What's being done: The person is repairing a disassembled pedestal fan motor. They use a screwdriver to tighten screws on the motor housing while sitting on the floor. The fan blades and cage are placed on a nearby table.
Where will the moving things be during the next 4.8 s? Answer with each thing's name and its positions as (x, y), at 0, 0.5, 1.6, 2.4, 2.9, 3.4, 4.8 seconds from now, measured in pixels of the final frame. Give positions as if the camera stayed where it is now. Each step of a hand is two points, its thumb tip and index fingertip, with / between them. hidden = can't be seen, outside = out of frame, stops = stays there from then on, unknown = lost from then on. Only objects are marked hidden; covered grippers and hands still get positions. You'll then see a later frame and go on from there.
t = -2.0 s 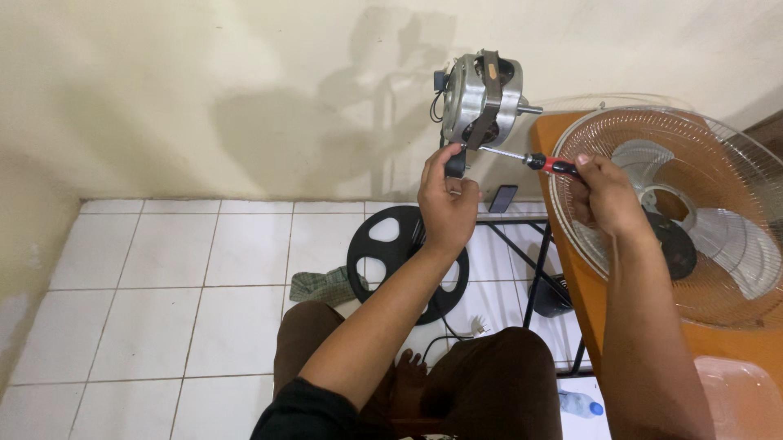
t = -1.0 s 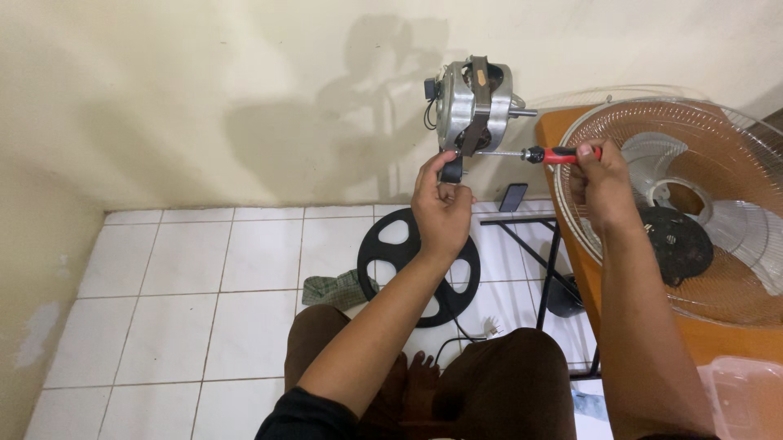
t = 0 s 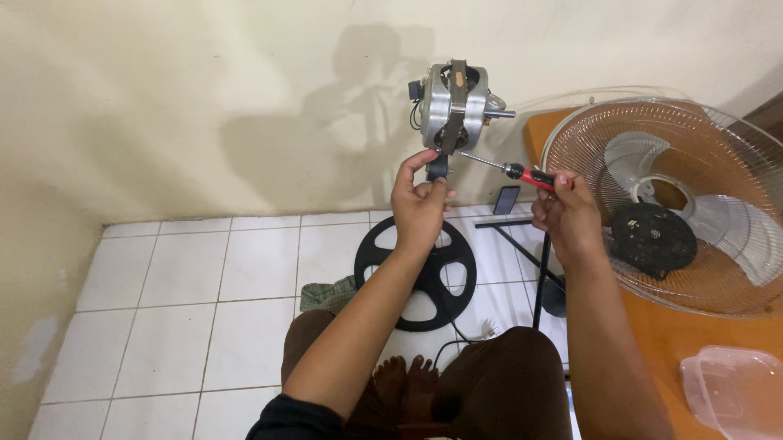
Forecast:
red and black screwdriver: (517, 172) (569, 213) (552, 278) (674, 335) (665, 338) (660, 350) (664, 354)
left hand: (442, 182)/(431, 154) (453, 215)/(427, 182) (557, 294)/(558, 255) (681, 348)/(684, 318) (670, 352)/(673, 327) (663, 363)/(668, 339) (671, 367)/(671, 345)
right hand: (563, 173)/(552, 179) (572, 244)/(570, 237) (582, 314)/(595, 300) (751, 364)/(763, 361) (722, 356)/(731, 344) (679, 350)/(679, 346) (690, 351)/(699, 352)

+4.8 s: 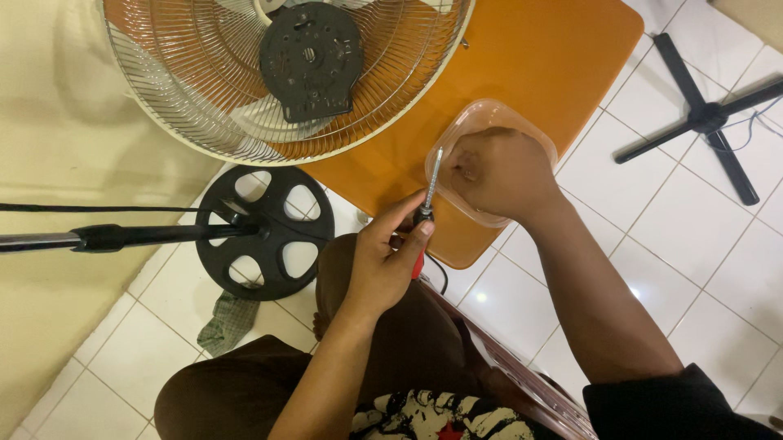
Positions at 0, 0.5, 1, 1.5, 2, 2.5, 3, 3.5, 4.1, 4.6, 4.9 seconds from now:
red and black screwdriver: (425, 214) (425, 204) (432, 200) (423, 195) (412, 199) (412, 198) (416, 199) (413, 199) (408, 208) (391, 234) (320, 312)
long silver screw: hidden (491, 158) (463, 183) (452, 181) (438, 182) (437, 186) (441, 186) (440, 186) (447, 195) (435, 214) (361, 284)
small metal nut: (465, 194) (465, 194) (465, 194) (465, 194) (465, 194) (465, 194) hidden hidden (513, 157) (505, 203) (452, 281)
left hand: (433, 226)/(427, 194) (419, 208)/(437, 196) (462, 195)/(464, 178) (454, 189)/(454, 182) (442, 190)/(443, 184) (441, 190)/(441, 186) (443, 193)/(442, 187) (440, 191)/(439, 186) (444, 197)/(451, 192) (433, 221)/(439, 215) (362, 297)/(372, 280)
right hand: (449, 176)/(457, 167) (504, 153)/(494, 144) (478, 194)/(479, 185) (491, 156)/(485, 147) (488, 169)/(475, 170) (486, 187)/(479, 187) (479, 195)/(476, 201) (478, 194)/(477, 197) (518, 176)/(509, 158) (520, 198)/(510, 187) (486, 236)/(474, 224)

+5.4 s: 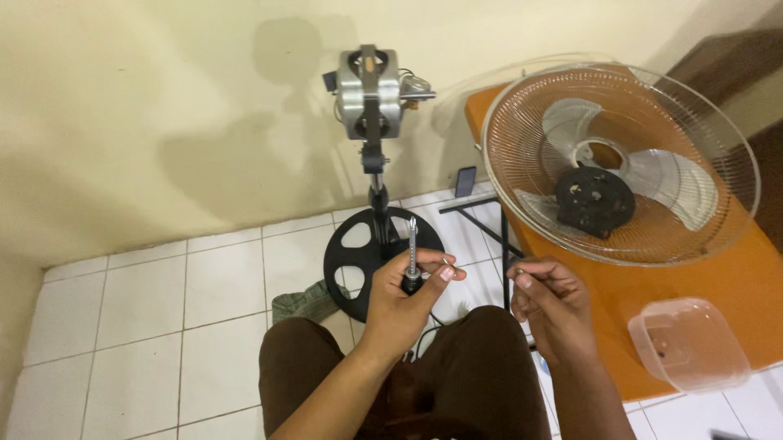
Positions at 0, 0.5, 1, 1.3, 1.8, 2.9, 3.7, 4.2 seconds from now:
red and black screwdriver: (412, 276) (347, 255) (348, 236) (355, 236) (360, 230) (326, 205) (299, 158) (306, 158)
long silver screw: (448, 264) (384, 238) (386, 212) (397, 209) (395, 209) (414, 138) (376, 99) (368, 107)
small metal nut: (520, 271) (410, 241) (403, 232) (399, 227) (391, 217) hidden hidden hidden
left hand: (451, 270)/(452, 264) (383, 242)/(387, 236) (381, 222)/(385, 213) (391, 224)/(389, 207) (400, 220)/(385, 215) (362, 184)/(358, 178) (330, 131)/(327, 130) (337, 132)/(336, 130)
right hand: (526, 278)/(523, 268) (419, 243)/(411, 230) (403, 222)/(392, 220) (415, 213)/(400, 215) (412, 211)/(399, 209) (418, 138)/(413, 130) (383, 108)/(383, 93) (380, 112)/(380, 98)

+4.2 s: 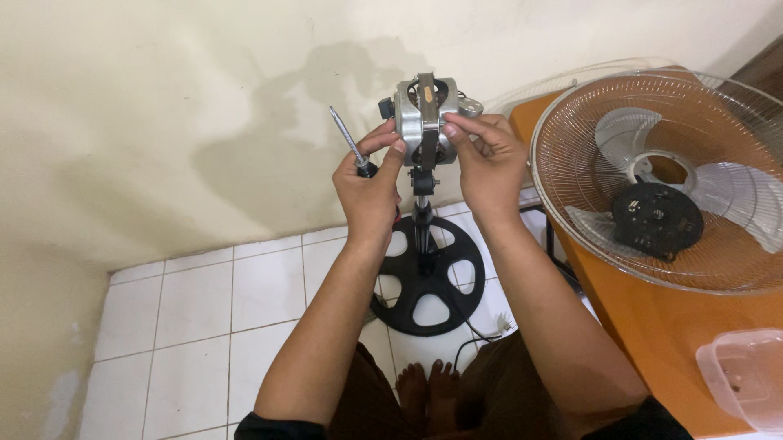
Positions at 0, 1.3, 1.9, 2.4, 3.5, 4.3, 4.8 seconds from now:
red and black screwdriver: (365, 166) (370, 171) (373, 168) (383, 151) (365, 161) (393, 206) (459, 241)
small metal nut: hidden hidden hidden hidden hidden (431, 187) (377, 171)
left hand: (400, 144)/(399, 143) (407, 150)/(407, 143) (404, 149)/(399, 134) (408, 137)/(402, 126) (403, 145)/(394, 141) (420, 187)/(424, 186) (371, 175)/(371, 172)
right hand: (446, 129)/(448, 116) (434, 146)/(445, 128) (437, 144)/(444, 123) (434, 146)/(440, 122) (434, 153)/(444, 125) (431, 253)/(438, 233) (493, 267)/(478, 258)

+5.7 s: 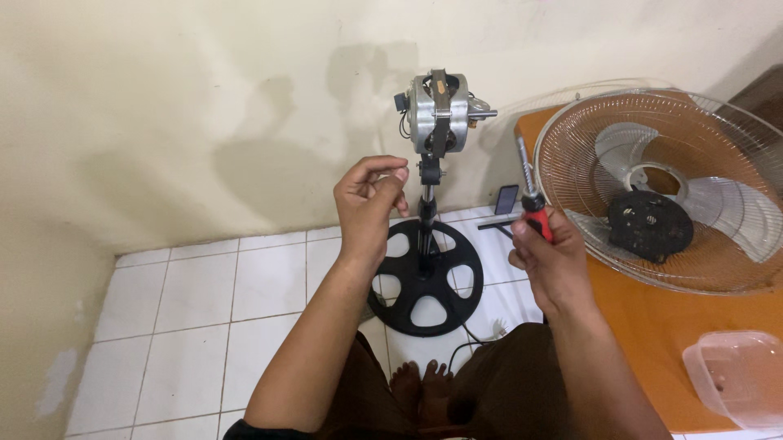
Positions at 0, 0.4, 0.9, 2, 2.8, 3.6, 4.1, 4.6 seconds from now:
red and black screwdriver: (533, 204) (530, 139) (520, 109) (508, 114) (509, 116) (521, 121) (547, 127) (535, 129)
left hand: (404, 172)/(406, 165) (415, 137)/(414, 131) (428, 122)/(425, 110) (434, 123)/(430, 111) (434, 128)/(430, 110) stops
right hand: (521, 224)/(524, 220) (527, 154)/(507, 161) (469, 133)/(493, 130) (460, 138)/(484, 137) (461, 140)/(485, 139) (476, 137)/(497, 144) (545, 141)/(559, 142) (540, 141)/(552, 123)

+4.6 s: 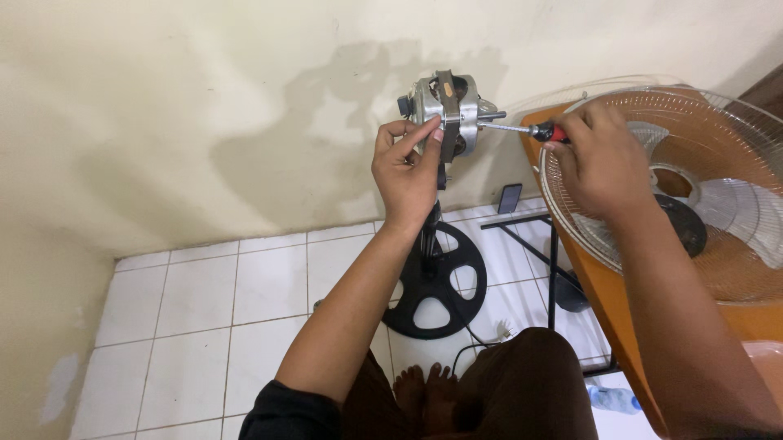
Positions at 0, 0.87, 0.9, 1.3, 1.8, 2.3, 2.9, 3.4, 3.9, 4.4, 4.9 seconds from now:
red and black screwdriver: (542, 132) (536, 116) (536, 116) (536, 117) (534, 117) (536, 114) (532, 115) (529, 114) (524, 118) stops
right hand: (547, 144)/(560, 126) (542, 130)/(551, 109) (542, 131)/(552, 109) (545, 131)/(551, 110) (540, 134)/(549, 107) (555, 128)/(565, 108) (551, 129)/(560, 107) (555, 127)/(562, 113) (544, 134)/(547, 114) (544, 135)/(545, 112) (549, 127)/(557, 104)

